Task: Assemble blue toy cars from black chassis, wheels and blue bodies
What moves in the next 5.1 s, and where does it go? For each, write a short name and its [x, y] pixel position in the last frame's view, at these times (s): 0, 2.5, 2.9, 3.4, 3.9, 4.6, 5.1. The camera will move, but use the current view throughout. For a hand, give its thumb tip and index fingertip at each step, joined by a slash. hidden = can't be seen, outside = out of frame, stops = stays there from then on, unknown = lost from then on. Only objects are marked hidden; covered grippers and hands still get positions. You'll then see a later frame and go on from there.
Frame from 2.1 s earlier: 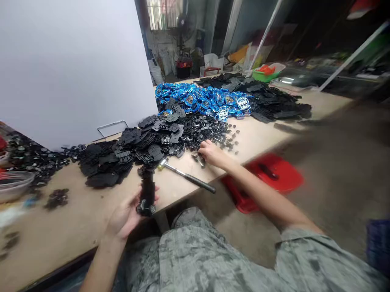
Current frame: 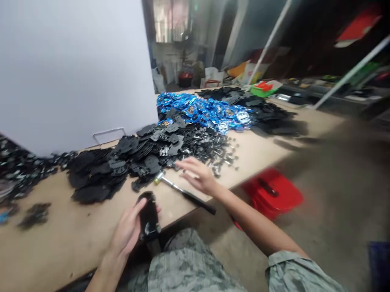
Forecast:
black toy car chassis: [149, 217] hidden [91, 276] [103, 246] [111, 233] hidden hidden
shiny blue toy car body: hidden [183, 172] [134, 204] [144, 217] [142, 210] [123, 228] [121, 231]
right hand: [183, 172]/[178, 162] [190, 180]/[189, 173] [145, 202]/[144, 199] [160, 212]/[149, 212] [154, 229]/[137, 230] [145, 242]/[120, 250] [143, 246]/[119, 254]

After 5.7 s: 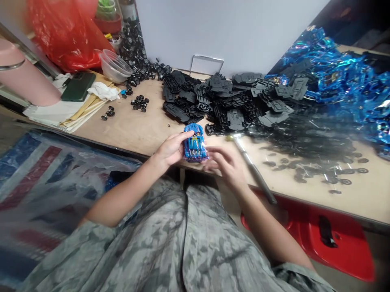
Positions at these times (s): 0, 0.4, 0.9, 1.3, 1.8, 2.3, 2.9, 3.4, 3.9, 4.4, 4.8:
shiny blue toy car body: [194, 143] [198, 145] [200, 142] [200, 143] [201, 153] [200, 157] [199, 156] [201, 157] [200, 156] [206, 148] [205, 155]
left hand: [194, 132]/[200, 134] [202, 131]/[205, 132] [195, 129]/[206, 130] [198, 130]/[210, 133] [211, 151]/[209, 141] [205, 162]/[204, 154] [204, 160]/[199, 154] [204, 158]/[200, 155] [203, 159]/[199, 156] [203, 154]/[199, 145] [202, 162]/[203, 154]
right hand: [211, 154]/[206, 150] [201, 157]/[197, 162] [214, 160]/[213, 149] [213, 157]/[208, 152] [215, 153]/[216, 136] [207, 161]/[209, 155] [206, 162]/[205, 154] [206, 163]/[203, 154] [206, 163]/[202, 153] [210, 167]/[214, 149] [211, 161]/[212, 153]

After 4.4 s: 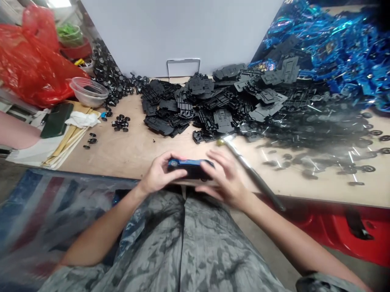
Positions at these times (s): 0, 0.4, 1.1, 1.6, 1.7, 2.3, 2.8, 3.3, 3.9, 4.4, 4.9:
black toy car chassis: [192, 171] hidden hidden hidden hidden [191, 175] hidden hidden hidden [199, 173] [189, 163]
shiny blue toy car body: [191, 164] [192, 171] [192, 171] [195, 168] [194, 170] [190, 167] [201, 185] [204, 183] [199, 179] [201, 169] [195, 168]
left hand: [188, 171]/[184, 161] [191, 178]/[189, 170] [192, 176]/[194, 171] [193, 174]/[195, 169] [194, 173]/[195, 169] [200, 175]/[197, 160] [204, 192]/[211, 179] [204, 192]/[208, 181] [201, 189]/[206, 175] [203, 180]/[200, 159] [192, 172]/[194, 154]
right hand: [200, 183]/[198, 166] [199, 176]/[198, 168] [201, 176]/[195, 165] [201, 173]/[197, 164] [201, 172]/[197, 164] [205, 177]/[208, 160] [209, 193]/[204, 185] [208, 191]/[207, 188] [205, 186]/[203, 182] [213, 182]/[212, 177] [245, 179]/[256, 174]

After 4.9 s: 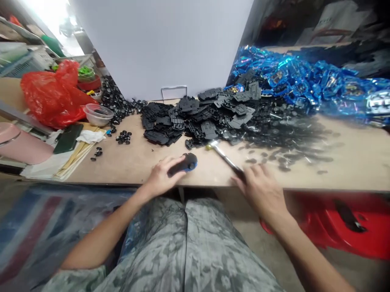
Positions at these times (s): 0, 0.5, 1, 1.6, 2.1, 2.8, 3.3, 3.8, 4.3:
black toy car chassis: [183, 165] [186, 173] [186, 173] [185, 172] [185, 173] [188, 174] [190, 172] stops
shiny blue toy car body: [188, 169] hidden hidden hidden hidden [191, 178] [188, 171] [192, 164] [192, 170]
small hammer with yellow tip: [232, 165] [226, 188] [224, 184] [227, 186] [229, 181] [243, 163] [239, 166] stops
left hand: [186, 172]/[186, 157] [187, 179]/[187, 168] [187, 180]/[184, 170] [185, 179]/[182, 170] [185, 180]/[182, 170] [189, 180]/[189, 171] [194, 171]/[190, 169] [191, 170]/[187, 162] [193, 174]/[193, 168]
right hand: [231, 175]/[239, 170] [244, 207]/[235, 194] [234, 199]/[227, 184] [236, 211]/[230, 191] [236, 203]/[230, 185] [253, 177]/[249, 162] [196, 172]/[193, 168] [201, 175]/[200, 157] [199, 173]/[197, 169]

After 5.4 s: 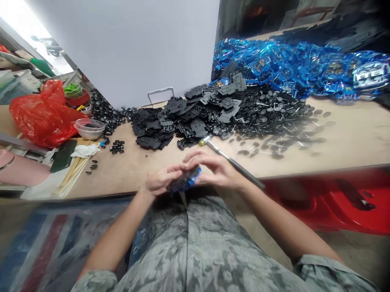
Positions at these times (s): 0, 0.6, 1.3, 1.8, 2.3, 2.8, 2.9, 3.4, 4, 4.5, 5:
black toy car chassis: [186, 175] [182, 172] [177, 169] [195, 185] [197, 182] [193, 176] [192, 175] [189, 170] [187, 169] stops
shiny blue toy car body: [185, 182] [185, 171] [179, 164] [195, 180] [198, 177] [199, 182] [200, 182] hidden hidden hidden hidden
small hammer with yellow tip: [232, 162] [232, 162] [232, 162] [232, 162] [232, 162] [232, 162] [232, 162] [227, 159] [231, 165] [218, 188] [217, 186]
left hand: [181, 171]/[188, 168] [186, 174]/[185, 169] [183, 168]/[183, 158] [202, 186]/[203, 174] [205, 184]/[203, 172] [198, 181]/[206, 176] [199, 181]/[207, 178] [198, 175]/[198, 163] [192, 179]/[188, 161] [194, 182]/[187, 164] [195, 182]/[187, 165]
right hand: [195, 183]/[187, 167] [186, 173]/[185, 170] [187, 169]/[182, 155] [208, 184]/[200, 175] [209, 183]/[203, 174] [205, 187]/[198, 178] [205, 188]/[199, 179] [219, 169]/[224, 159] [241, 178]/[240, 176] [237, 204]/[228, 188] [235, 203]/[227, 186]

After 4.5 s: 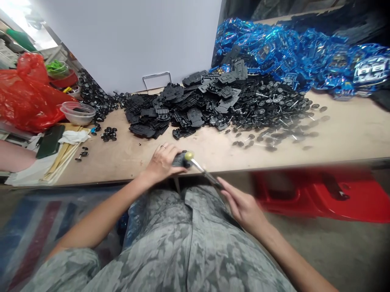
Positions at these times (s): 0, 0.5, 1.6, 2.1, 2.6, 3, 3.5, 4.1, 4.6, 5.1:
black toy car chassis: [180, 160] [179, 161] [177, 165] [177, 163] [176, 164] [176, 164] [175, 165] hidden hidden [193, 162]
small hammer with yellow tip: [211, 178] [209, 176] [207, 175] [213, 181] [206, 172] [210, 170] [223, 160] [230, 165] stops
left hand: [188, 171]/[182, 154] [189, 172]/[181, 155] [181, 173]/[178, 156] [181, 171]/[177, 155] [182, 173]/[177, 155] [183, 174]/[177, 156] [179, 174]/[178, 156] [192, 144]/[203, 147] [192, 174]/[192, 155] [192, 171]/[179, 146]
right hand: [228, 193]/[220, 178] [226, 192]/[220, 175] [223, 190]/[216, 174] [229, 197]/[224, 181] [223, 187]/[215, 172] [223, 190]/[216, 173] [232, 175]/[228, 160] [199, 177]/[189, 160] [197, 167]/[197, 154] [192, 165]/[199, 156]

